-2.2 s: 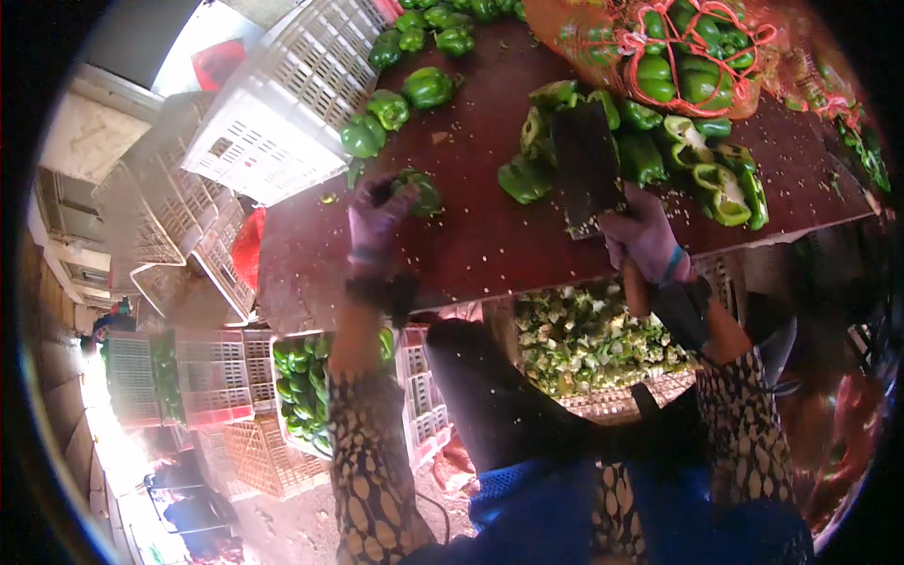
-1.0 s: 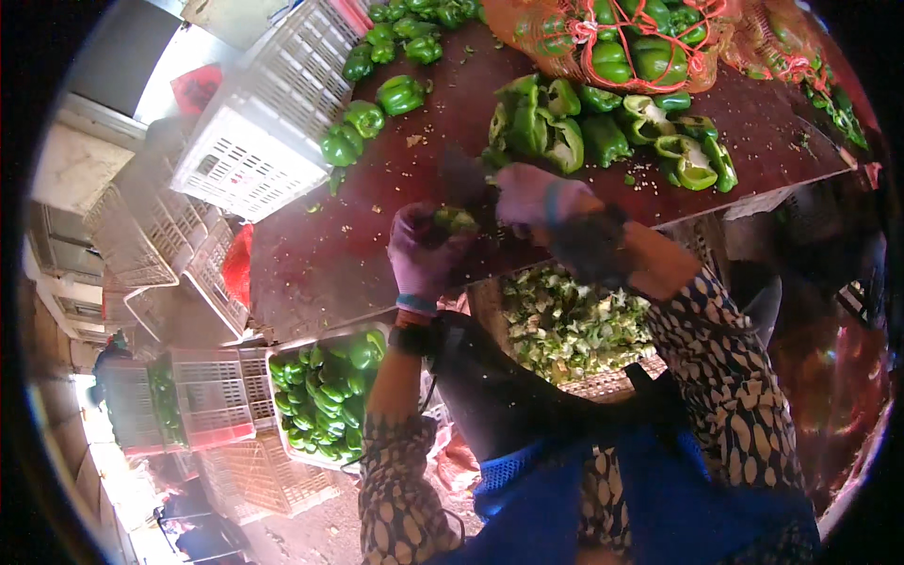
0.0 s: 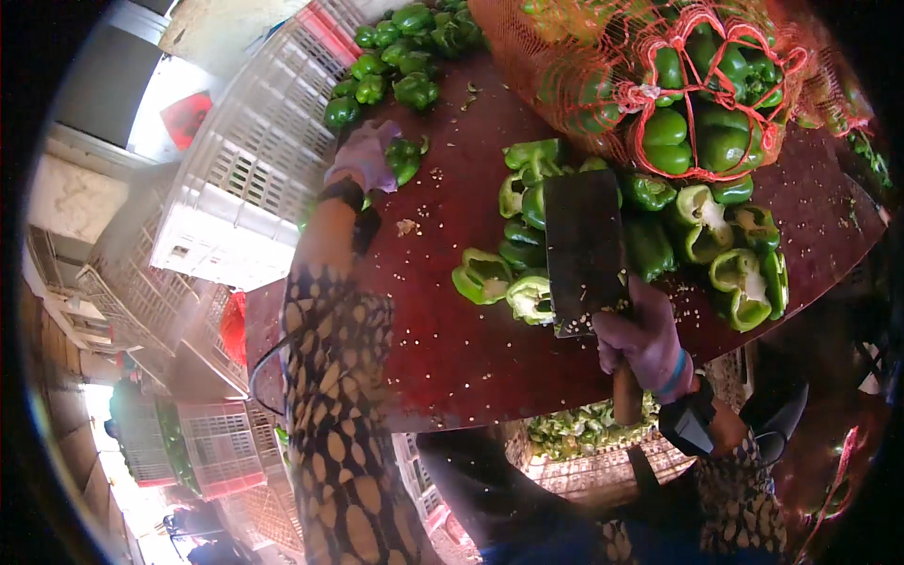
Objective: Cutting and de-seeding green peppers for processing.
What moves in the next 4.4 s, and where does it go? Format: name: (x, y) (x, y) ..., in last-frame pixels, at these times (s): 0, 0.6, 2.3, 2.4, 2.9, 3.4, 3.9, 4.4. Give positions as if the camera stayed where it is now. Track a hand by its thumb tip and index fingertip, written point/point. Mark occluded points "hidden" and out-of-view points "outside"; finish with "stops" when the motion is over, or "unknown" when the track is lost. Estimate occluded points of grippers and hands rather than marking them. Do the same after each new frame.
cleaver with wooden handle: (586, 261) (584, 258) (476, 313) (489, 283) (530, 296) (523, 295) (450, 349) (407, 365)
green bell pepper: (401, 160) (411, 279) (382, 347) (397, 304) (433, 211) stops
green bell pepper: (342, 199) (342, 199) (342, 199) (342, 199) (343, 184) (351, 198) (410, 365) (413, 372)
left hand: (388, 181)/(395, 137) (424, 291)/(382, 252) (380, 341)/(376, 321) (407, 296)/(401, 275) (365, 176)/(332, 171) (366, 217)/(341, 189) (428, 383)/(386, 366) (434, 388)/(389, 373)
right hand: (596, 321)/(595, 306) (596, 313)/(593, 295) (521, 367)/(511, 351) (524, 336)/(518, 321) (548, 352)/(549, 338) (542, 359)/(543, 326) (514, 411)/(508, 391) (489, 430)/(488, 410)

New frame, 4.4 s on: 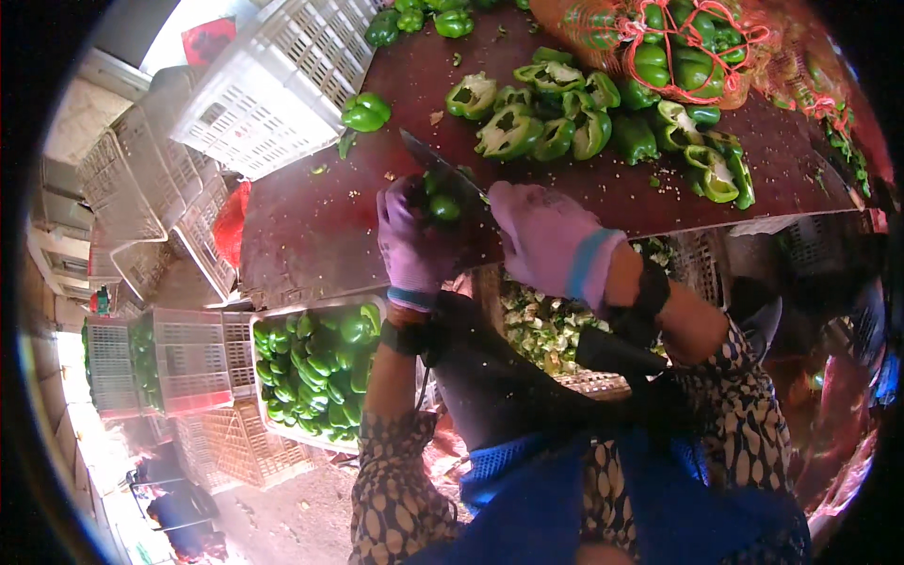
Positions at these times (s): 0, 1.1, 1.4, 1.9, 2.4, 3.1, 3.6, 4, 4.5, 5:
cleaver with wooden handle: (449, 169) (530, 161) (517, 170) (523, 146) (432, 191) (415, 170) (324, 114) (319, 146) (315, 183) (313, 220)
green bell pepper: (444, 196) (442, 123) stops
green bell pepper: (366, 112) (370, 109) (372, 108) (407, 182) (410, 198) (405, 208) (392, 217) (382, 224) (371, 224) (539, 371)
left hand: (459, 216)/(427, 185) (406, 91)/(381, 93) (386, 103)/(362, 98) (421, 199)/(382, 177) (425, 218)/(391, 191) (421, 221)/(389, 194) (384, 190)/(385, 175) (383, 190)/(385, 176) (351, 215)/(361, 195) (450, 283)/(555, 270)
right hand: (510, 244)/(513, 221) (541, 189)/(542, 184) (538, 194)/(536, 184) (538, 184)/(537, 172) (484, 245)/(485, 225) (437, 218)/(446, 215) (408, 229)/(411, 227) (380, 231)/(379, 224) (390, 281)/(386, 263) (591, 416)/(593, 394)

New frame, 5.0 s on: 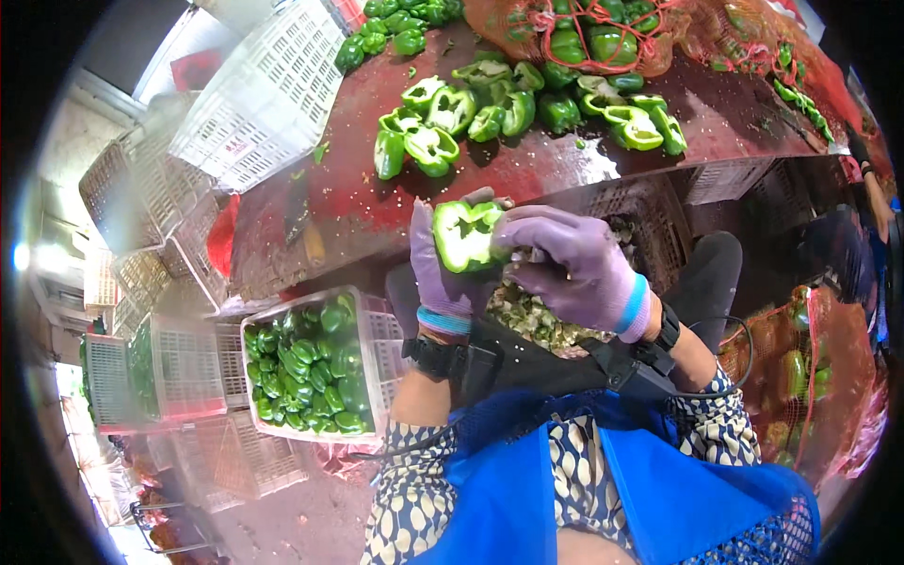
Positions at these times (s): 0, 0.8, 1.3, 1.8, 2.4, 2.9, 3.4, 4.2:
green bell pepper: (468, 234) (508, 255) (451, 274) (293, 393) hidden hidden hidden hidden
large green pepper half: (431, 150) (431, 150) (431, 150) (431, 150) (431, 150) (453, 153) (485, 160) (501, 216)
left hand: (410, 205)/(482, 192) (489, 217)/(527, 229) (405, 253)/(458, 243) (293, 376)/(289, 378) (319, 373)/(297, 378) (400, 234)/(408, 216) (413, 143)/(463, 142) (487, 184)/(508, 176)
right hand: (517, 275)/(509, 246) (516, 284)/(524, 263) (562, 271)/(553, 251) (559, 288)/(557, 287) (453, 189)/(455, 170) (473, 181)/(470, 154) (518, 189)/(503, 168) (497, 231)/(501, 213)

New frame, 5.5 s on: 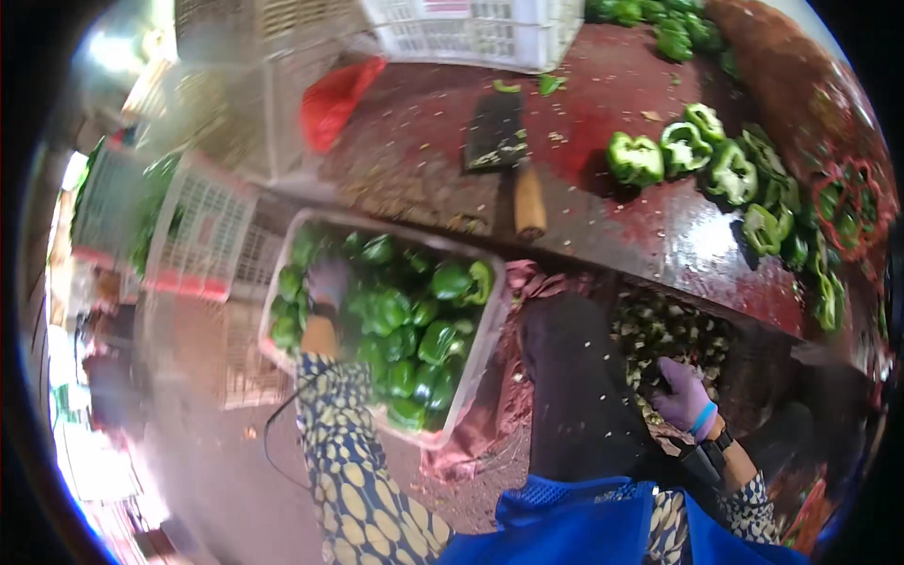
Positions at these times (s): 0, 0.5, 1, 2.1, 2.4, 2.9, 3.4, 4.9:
green bell pepper: (684, 147) (684, 147) (684, 147) (684, 147) (684, 147) (684, 147) (684, 147) (658, 275)
green pepper half: (634, 158) (630, 156) (632, 182) (685, 294) (632, 308) (244, 313) hidden hidden
left hand: (323, 258)/(299, 243) (367, 258)/(351, 238) (587, 232)/(591, 214) (680, 257)/(694, 259) (602, 280)/(636, 271) (250, 303)/(234, 303) (285, 312)/(284, 298) (709, 270)/(719, 240)
right hand: (654, 394)/(656, 380) (642, 181)/(639, 152) (653, 210)/(643, 181) (693, 299)/(686, 285) (707, 338)/(696, 310) (675, 374)/(658, 360) (629, 351)/(626, 340) (692, 337)/(704, 296)

